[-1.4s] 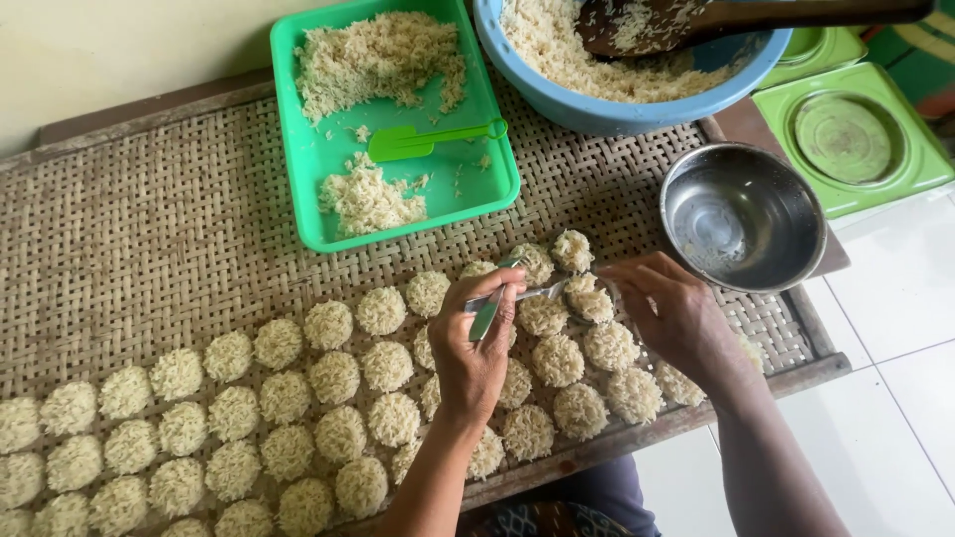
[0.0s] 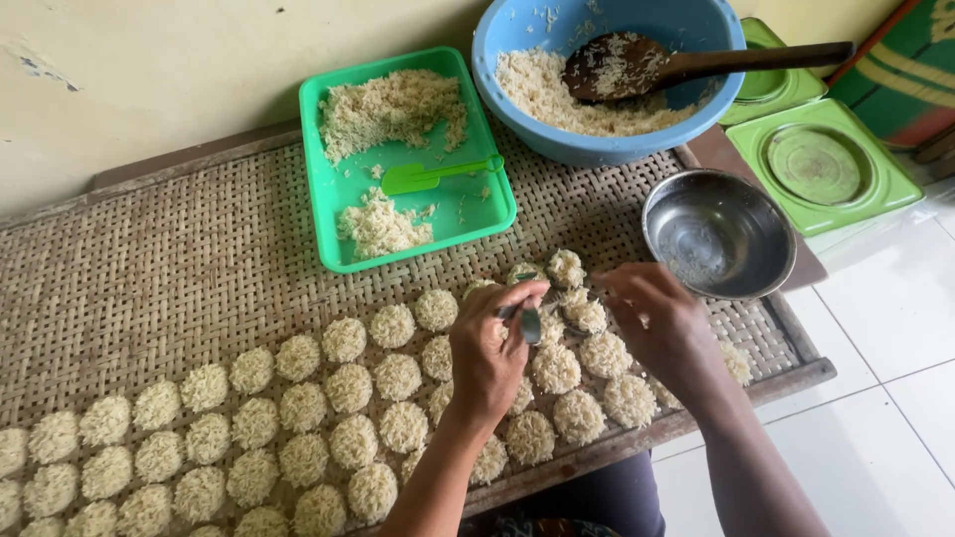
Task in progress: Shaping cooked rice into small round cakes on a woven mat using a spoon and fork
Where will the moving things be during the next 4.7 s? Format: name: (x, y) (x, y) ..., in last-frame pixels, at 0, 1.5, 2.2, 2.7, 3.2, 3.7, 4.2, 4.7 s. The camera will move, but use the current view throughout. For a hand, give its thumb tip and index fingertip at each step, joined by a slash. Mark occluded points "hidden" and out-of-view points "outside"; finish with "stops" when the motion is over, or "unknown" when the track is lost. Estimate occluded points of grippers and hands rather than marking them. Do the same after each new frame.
shiny metal fork: (510, 310) (529, 252) (521, 259) (540, 257) (532, 261) (542, 257) (546, 259) (524, 252)
darker metal fork: (530, 310) (636, 255) (635, 255) (654, 262) (650, 264) (642, 274) (633, 279) (641, 261)
left hand: (537, 299)/(545, 284) (513, 252)/(520, 231) (502, 259)/(508, 241) (524, 251)/(532, 236) (518, 254)/(528, 241) (524, 252)/(532, 240) (526, 252)/(536, 240) (506, 245)/(515, 233)
right hand: (607, 296)/(596, 284) (644, 246)/(648, 247) (645, 250)/(648, 251) (669, 260)/(665, 249) (659, 260)/(655, 252) (650, 271)/(642, 263) (642, 278)/(630, 271) (648, 261)/(639, 257)

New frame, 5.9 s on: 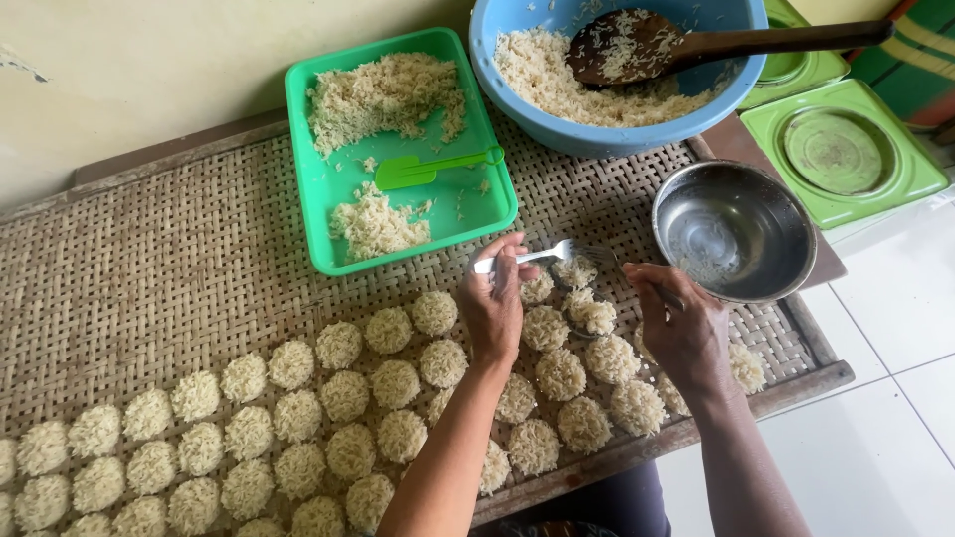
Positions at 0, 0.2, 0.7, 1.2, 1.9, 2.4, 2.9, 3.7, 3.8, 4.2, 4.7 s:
shiny metal fork: (530, 257) (536, 258) (505, 258) (516, 261) (514, 260) (511, 255) (529, 257) (512, 261) (499, 261) (482, 266) (508, 268)
darker metal fork: (634, 273) (632, 273) (619, 266) (629, 267) (630, 262) (623, 260) (638, 260) (619, 265) (617, 267) (614, 264) (622, 258)
left hand: (510, 249)/(519, 234) (516, 248)/(525, 235) (483, 255)/(490, 238) (494, 257)/(501, 241) (495, 254)/(505, 239) (493, 248)/(501, 234) (514, 251)/(523, 238) (494, 256)/(503, 240) (480, 254)/(490, 237) (462, 261)/(473, 246) (490, 263)/(498, 247)
right hand: (636, 281)/(629, 278) (637, 280)/(627, 278) (626, 273)/(618, 268) (634, 273)/(627, 270) (641, 266)/(632, 264) (634, 263)/(623, 263) (643, 264)/(633, 262) (625, 269)/(616, 265) (627, 273)/(615, 268) (621, 267)/(610, 261) (636, 261)/(626, 256)

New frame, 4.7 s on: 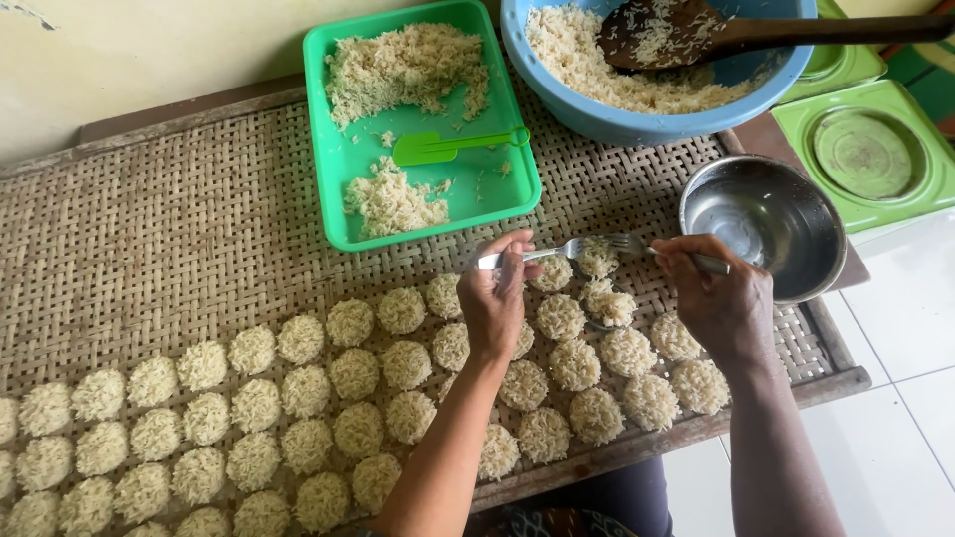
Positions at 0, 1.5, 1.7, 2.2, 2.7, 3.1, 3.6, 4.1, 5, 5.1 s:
shiny metal fork: (537, 254) (526, 249) (518, 252) (525, 266) (529, 263) (530, 264) (552, 268) (505, 262) (520, 268) (534, 268)
darker metal fork: (658, 251) (669, 253) (656, 261) (639, 257) (638, 261) (668, 278) (676, 269) (642, 279) (652, 266) (654, 267)
left hand: (519, 246)/(528, 231) (509, 240)/(520, 224) (498, 243)/(508, 227) (507, 257)/(517, 243) (512, 254)/(522, 240) (516, 260)/(523, 242) (540, 262)/(548, 248) (486, 255)/(496, 240) (505, 263)/(514, 246) (520, 264)/(527, 248)
right hand: (673, 255)/(663, 248) (677, 256)/(667, 255) (667, 264)/(653, 262) (655, 261)/(641, 257) (652, 260)/(639, 258) (680, 278)/(672, 273) (684, 272)/(681, 264) (655, 285)/(640, 279) (660, 268)/(662, 261) (663, 268)/(660, 262)

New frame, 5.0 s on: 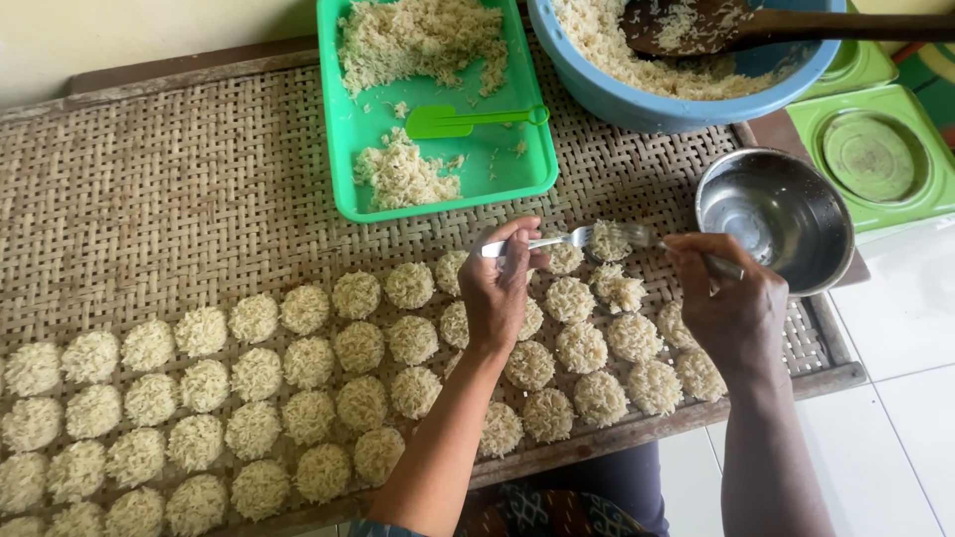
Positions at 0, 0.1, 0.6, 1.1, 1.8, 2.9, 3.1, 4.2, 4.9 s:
shiny metal fork: (540, 243) (552, 245) (555, 248) (558, 248) (559, 240) (577, 249) (588, 245) (545, 241) (558, 224)
darker metal fork: (671, 248) (673, 249) (689, 253) (674, 246) (680, 241) (699, 264) (686, 261) (684, 258) (672, 232)
left hand: (525, 237)/(534, 221) (539, 239)/(546, 224) (543, 241)/(549, 225) (542, 239)/(554, 228) (542, 230)/(555, 217) (567, 239)/(576, 227) (576, 238)/(581, 224) (531, 232)/(538, 218) (545, 214)/(553, 202)
right hand: (680, 250)/(682, 244) (682, 251)/(679, 245) (698, 260)/(699, 250) (686, 253)/(674, 250) (694, 247)/(682, 246) (709, 264)/(705, 256) (693, 265)/(688, 256) (695, 262)/(692, 256) (681, 236)/(668, 231)

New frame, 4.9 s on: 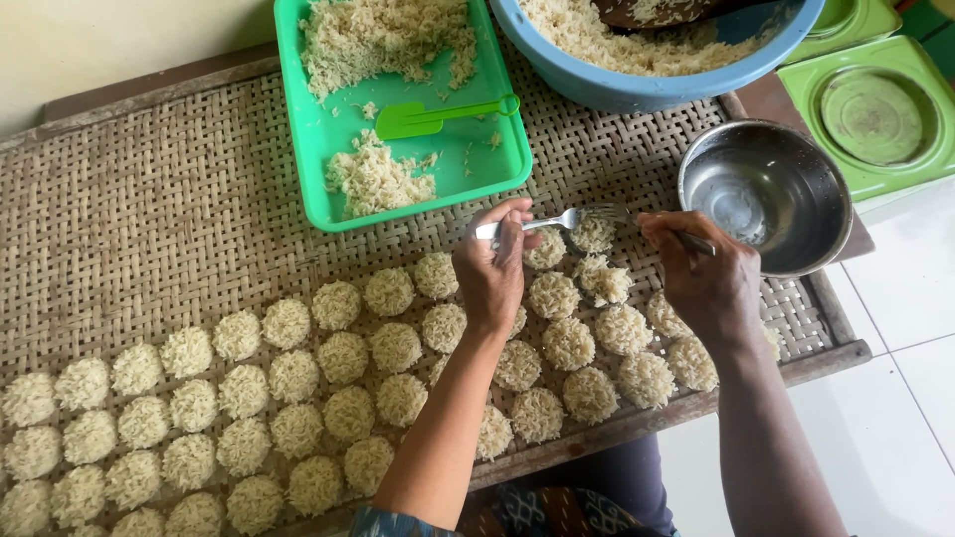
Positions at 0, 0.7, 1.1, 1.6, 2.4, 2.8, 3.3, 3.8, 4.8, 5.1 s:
shiny metal fork: (533, 224) (539, 226) (543, 228) (533, 228) (534, 230) (523, 292) (558, 311) (549, 303) (546, 297) (565, 288)
darker metal fork: (651, 225) (674, 232) (675, 241) (662, 241) (663, 243) (724, 294) (708, 320) (695, 320) (687, 315) (675, 321)
left hand: (518, 215)/(527, 201) (524, 218)/(532, 205) (529, 222)/(540, 206) (520, 224)/(528, 208) (522, 220)/(533, 207) (504, 282)/(519, 269) (540, 301)/(554, 286) (528, 294)/(541, 284) (526, 287)/(538, 275) (550, 276)/(562, 261)
right hand: (661, 229)/(646, 225) (682, 232)/(678, 224) (686, 240)/(680, 233) (669, 244)/(668, 239) (675, 241)/(661, 236) (730, 290)/(716, 286) (714, 321)/(703, 311) (703, 320)/(694, 312) (699, 321)/(688, 316) (672, 332)/(664, 322)

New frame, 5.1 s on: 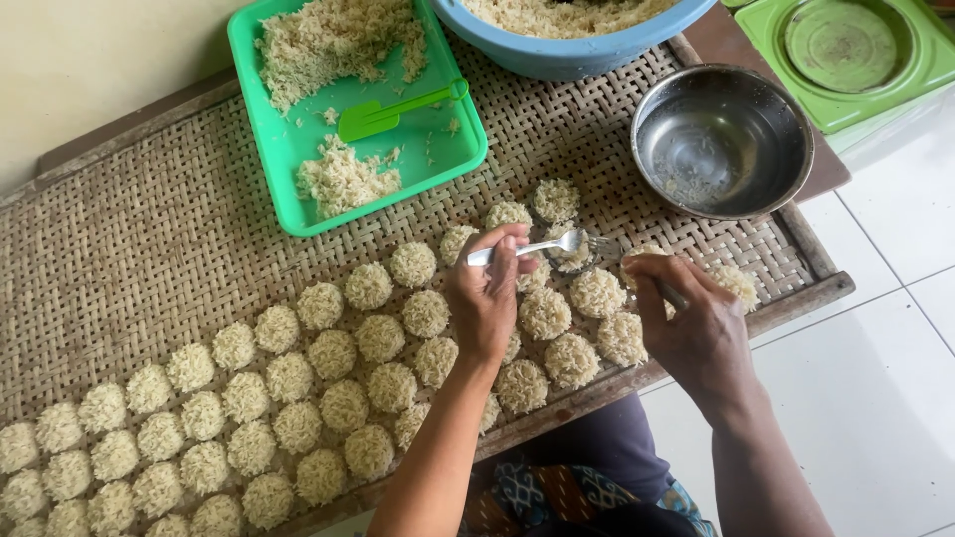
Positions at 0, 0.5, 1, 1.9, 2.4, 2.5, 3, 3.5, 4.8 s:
shiny metal fork: (528, 249) (517, 253) (516, 265) (487, 251) (505, 251) (508, 250) (502, 250) (512, 256) (525, 238)
darker metal fork: (637, 267) (643, 255) (651, 270) (646, 251) (647, 246) (640, 242) (656, 246) (661, 258) (649, 240)
left hand: (511, 240)/(523, 224) (496, 244)/(508, 231) (498, 255)/(512, 244) (471, 244)/(479, 229) (486, 244)/(499, 231) (492, 242)/(504, 233) (488, 250)/(494, 230) (497, 253)/(506, 236) (508, 233)/(518, 218)
right hand: (637, 278)/(626, 269) (651, 266)/(636, 258) (660, 279)/(646, 272) (654, 253)/(637, 249) (653, 246)/(637, 247) (652, 248)/(635, 246) (666, 251)/(660, 244) (677, 261)/(668, 251) (656, 244)/(646, 233)

